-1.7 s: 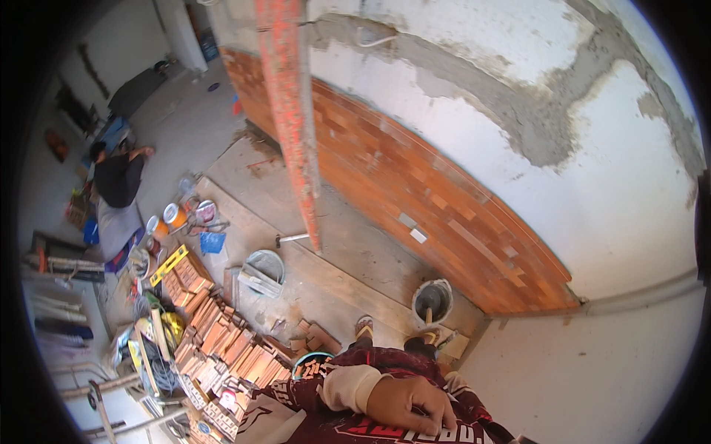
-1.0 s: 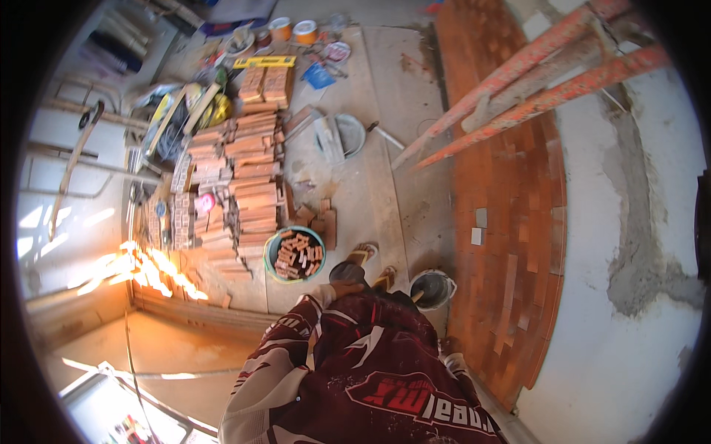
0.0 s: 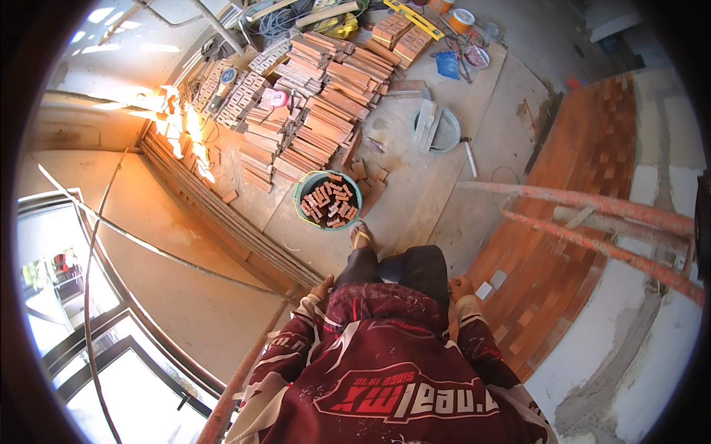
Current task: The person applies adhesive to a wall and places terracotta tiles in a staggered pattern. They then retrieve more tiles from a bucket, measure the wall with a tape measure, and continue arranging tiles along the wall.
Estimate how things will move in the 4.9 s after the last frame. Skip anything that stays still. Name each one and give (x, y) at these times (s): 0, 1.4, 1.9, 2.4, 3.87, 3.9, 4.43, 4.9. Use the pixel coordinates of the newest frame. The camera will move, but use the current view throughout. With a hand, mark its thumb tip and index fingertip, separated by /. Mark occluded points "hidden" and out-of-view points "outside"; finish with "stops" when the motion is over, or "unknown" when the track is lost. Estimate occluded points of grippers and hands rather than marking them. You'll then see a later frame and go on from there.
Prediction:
bunch of terracotta tiles: hidden (341, 186) (344, 185) (343, 185) (354, 180) (357, 179) (381, 149) (384, 167)
left hand: (332, 273)/(336, 278) (367, 268)/(347, 268) (357, 275)/(343, 275) (364, 275)/(351, 275) (365, 273)/(355, 275) (365, 273)/(355, 275) (367, 276)/(355, 277) (368, 280)/(357, 280)
right hand: (451, 279)/(453, 281) (347, 201)/(345, 173) (345, 195)/(352, 176) (346, 194)/(351, 180) (369, 191)/(374, 179) (372, 189)/(378, 178) (385, 158)/(396, 157) (385, 185)/(395, 183)

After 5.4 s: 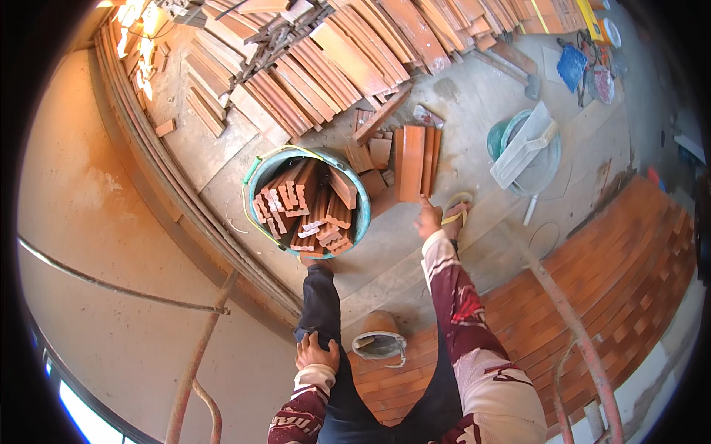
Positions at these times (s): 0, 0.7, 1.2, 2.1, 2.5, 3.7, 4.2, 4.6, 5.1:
bunch of terracotta tiles: (293, 193) (293, 193) (306, 184) (303, 184) (319, 182) (309, 193) (432, 215) (456, 145) (441, 164)
right hand: (419, 191)/(428, 194) (294, 199)/(314, 170) (305, 194)/(319, 164) (292, 187)/(317, 166) (311, 192)/(330, 165) (321, 214)/(341, 187) (458, 244)/(459, 224) (454, 174)/(467, 166) (427, 197)/(454, 179)

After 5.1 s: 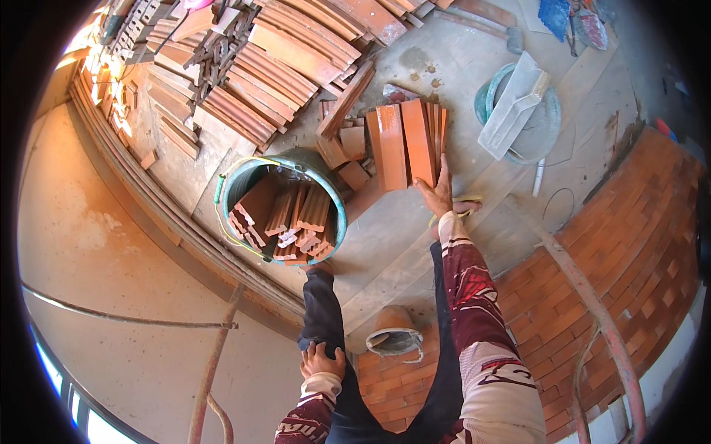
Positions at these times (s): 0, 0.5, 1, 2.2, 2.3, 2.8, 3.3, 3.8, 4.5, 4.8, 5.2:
bunch of terracotta tiles: (251, 214) (251, 214) (251, 214) (260, 218) (258, 218) (250, 232) (356, 222) (398, 128) (391, 145) (377, 143) (377, 143)
right hand: (415, 181)/(442, 156) (419, 181)/(443, 159) (260, 245)/(249, 204) (259, 230)/(248, 200) (259, 231)/(249, 201) (265, 267)/(267, 229) (386, 282)/(434, 224) (399, 147)/(439, 131) (384, 182)/(411, 177) (379, 196)/(399, 181) (308, 191)/(296, 175)

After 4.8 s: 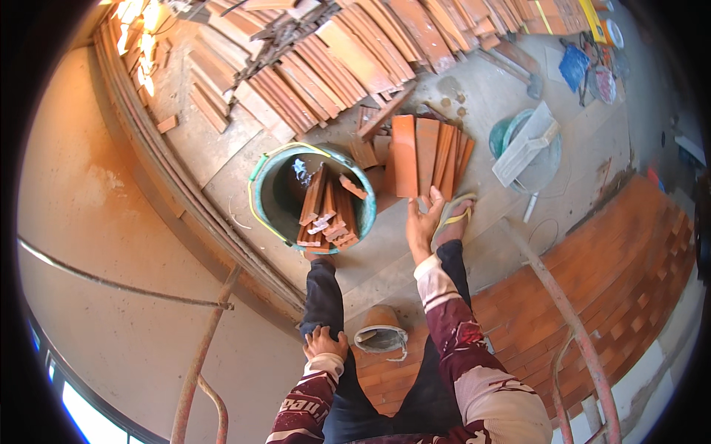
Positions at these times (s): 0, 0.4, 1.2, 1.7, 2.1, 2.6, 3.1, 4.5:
bunch of terracotta tiles: (318, 200) (318, 200) (317, 194) (318, 196) (317, 189) (315, 185) (341, 219) (458, 151)
right hand: (409, 199)/(428, 190) (348, 183)/(340, 167) (317, 201)/(310, 191) (332, 225)/(309, 210) (324, 208)/(311, 194) (320, 196)/(312, 183) (369, 245)/(381, 216) (455, 192)/(453, 192)

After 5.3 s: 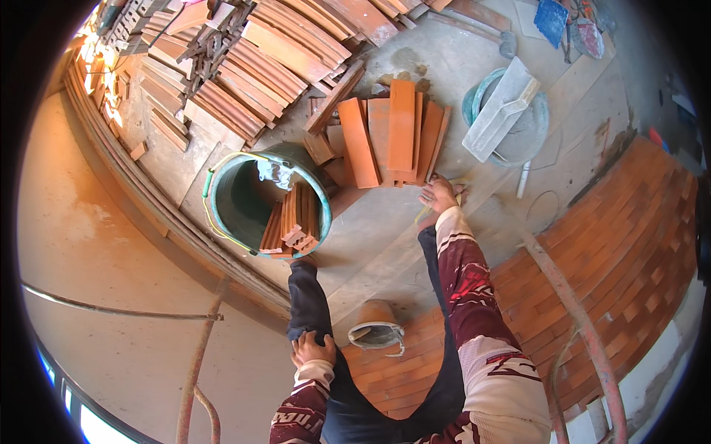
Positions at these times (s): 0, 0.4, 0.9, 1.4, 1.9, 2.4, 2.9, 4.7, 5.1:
bunch of terracotta tiles: (407, 128) (407, 128) (419, 115) (423, 116) (445, 142) (438, 144) (433, 146) (433, 146) hidden
bunch of terracotta tiles: (300, 218) (300, 218) (300, 218) (300, 218) (300, 218) (300, 218) (300, 218) (349, 216) (435, 133)
right hand: (432, 177)/(427, 176) (433, 155)/(447, 152) (410, 156)/(438, 148) (412, 156)/(439, 147) (441, 172)/(454, 171) (422, 167)/(450, 159) (391, 199)/(407, 180) (387, 248)/(419, 218) (452, 157)/(467, 161)

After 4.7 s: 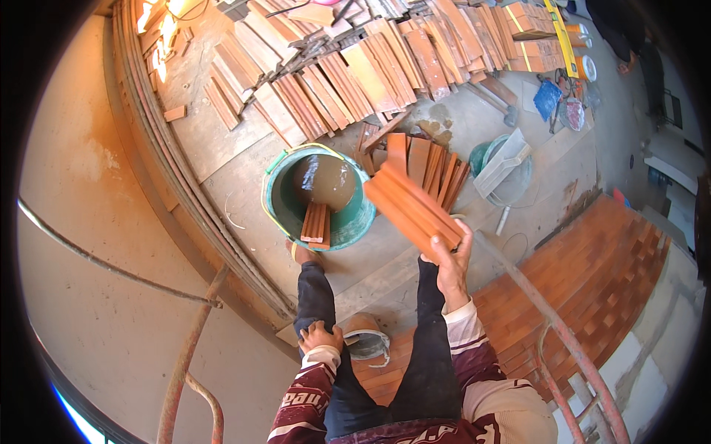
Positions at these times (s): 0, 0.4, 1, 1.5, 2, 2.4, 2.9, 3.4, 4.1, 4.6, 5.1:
bunch of terracotta tiles: (413, 211) (455, 171) (448, 182) stops
bunch of terracotta tiles: (315, 225) (315, 225) (315, 225) (315, 225) (323, 213) (349, 229) (439, 170) (425, 171) (412, 169) stops
left hand: (336, 328)/(322, 322) (335, 328)/(320, 323) (335, 329)/(320, 324) (334, 330)/(321, 324) (335, 331)/(321, 325) (336, 328)/(322, 323) (335, 328)/(321, 322) (334, 328)/(320, 323) (334, 328)/(319, 323) (329, 317)/(313, 311) (312, 311)/(305, 286)
right hand: (437, 236)/(454, 221) (465, 189)/(471, 195) (436, 206)/(431, 207) (311, 249)/(315, 218) (323, 215)/(320, 204) (371, 246)/(381, 221) (439, 193)/(456, 194) (412, 207)/(430, 203) (390, 212)/(406, 192) (388, 233)/(397, 216) (447, 293)/(459, 279)

